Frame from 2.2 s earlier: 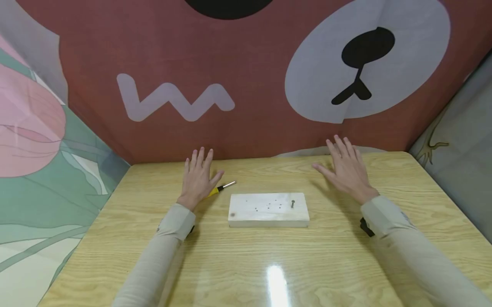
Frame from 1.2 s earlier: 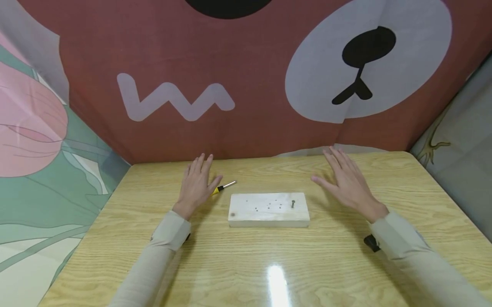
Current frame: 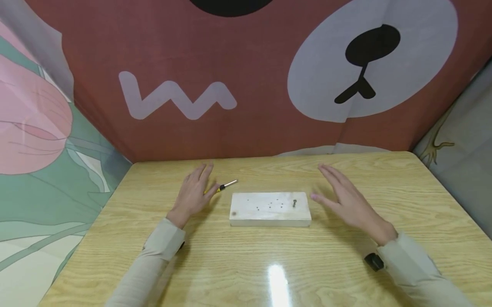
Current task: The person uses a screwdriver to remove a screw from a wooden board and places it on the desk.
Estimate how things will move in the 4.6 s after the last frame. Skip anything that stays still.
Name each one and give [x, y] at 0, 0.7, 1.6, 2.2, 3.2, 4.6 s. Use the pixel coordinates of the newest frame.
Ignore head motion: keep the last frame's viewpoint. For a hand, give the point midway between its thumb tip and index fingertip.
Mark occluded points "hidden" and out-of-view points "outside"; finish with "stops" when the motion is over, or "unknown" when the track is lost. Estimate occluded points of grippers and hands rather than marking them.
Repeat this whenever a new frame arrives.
left hand: [217, 175] [217, 181] [215, 190] [212, 193] [212, 193] [216, 189]
right hand: [318, 179] [310, 191] [302, 205] stops

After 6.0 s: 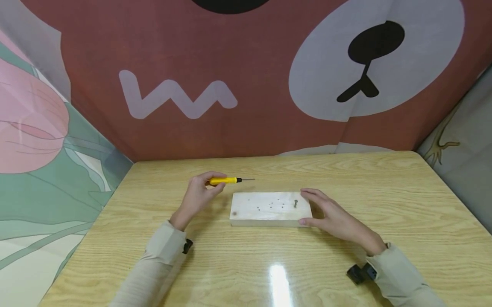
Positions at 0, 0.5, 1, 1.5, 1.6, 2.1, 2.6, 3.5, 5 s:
yellow-handled screwdriver: [231, 180] [237, 180] [244, 180] [252, 177] [254, 177] [262, 178] [268, 181] [286, 182] [296, 181]
left hand: [228, 181] [234, 180] [239, 180] [248, 176] [250, 176] [259, 175] [268, 174] [287, 174] [302, 172]

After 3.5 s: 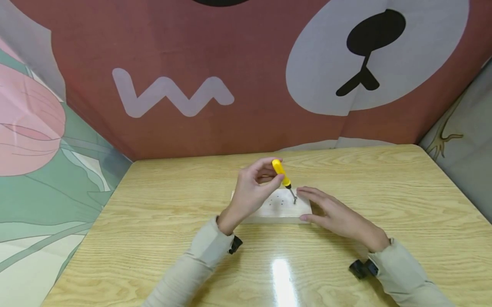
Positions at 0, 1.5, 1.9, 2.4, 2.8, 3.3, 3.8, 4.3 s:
yellow-handled screwdriver: [284, 178] [294, 177] [298, 178] stops
left hand: [286, 170] [301, 168] [305, 171] stops

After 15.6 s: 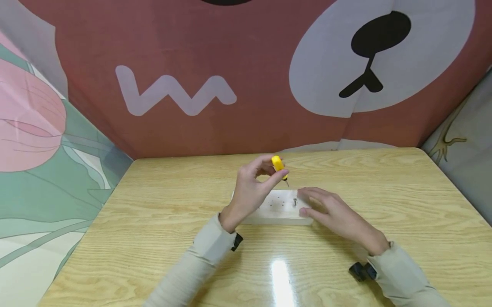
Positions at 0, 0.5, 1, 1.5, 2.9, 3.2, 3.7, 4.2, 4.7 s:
yellow-handled screwdriver: [281, 171] [272, 169] [262, 167] [254, 168] [233, 173] [228, 174] [221, 177] [215, 178] [213, 182]
small metal screw: [294, 202] [295, 202] [293, 200] [295, 197] [328, 195] [335, 197] [344, 200] [347, 203] [347, 210]
left hand: [288, 169] [277, 167] [266, 166] [258, 168] [231, 177] [224, 181] [216, 183] [210, 185] [207, 188]
right hand: [301, 201] [296, 201] [294, 203] [297, 198] [330, 196] [336, 198] [346, 202] [352, 206] [351, 213]

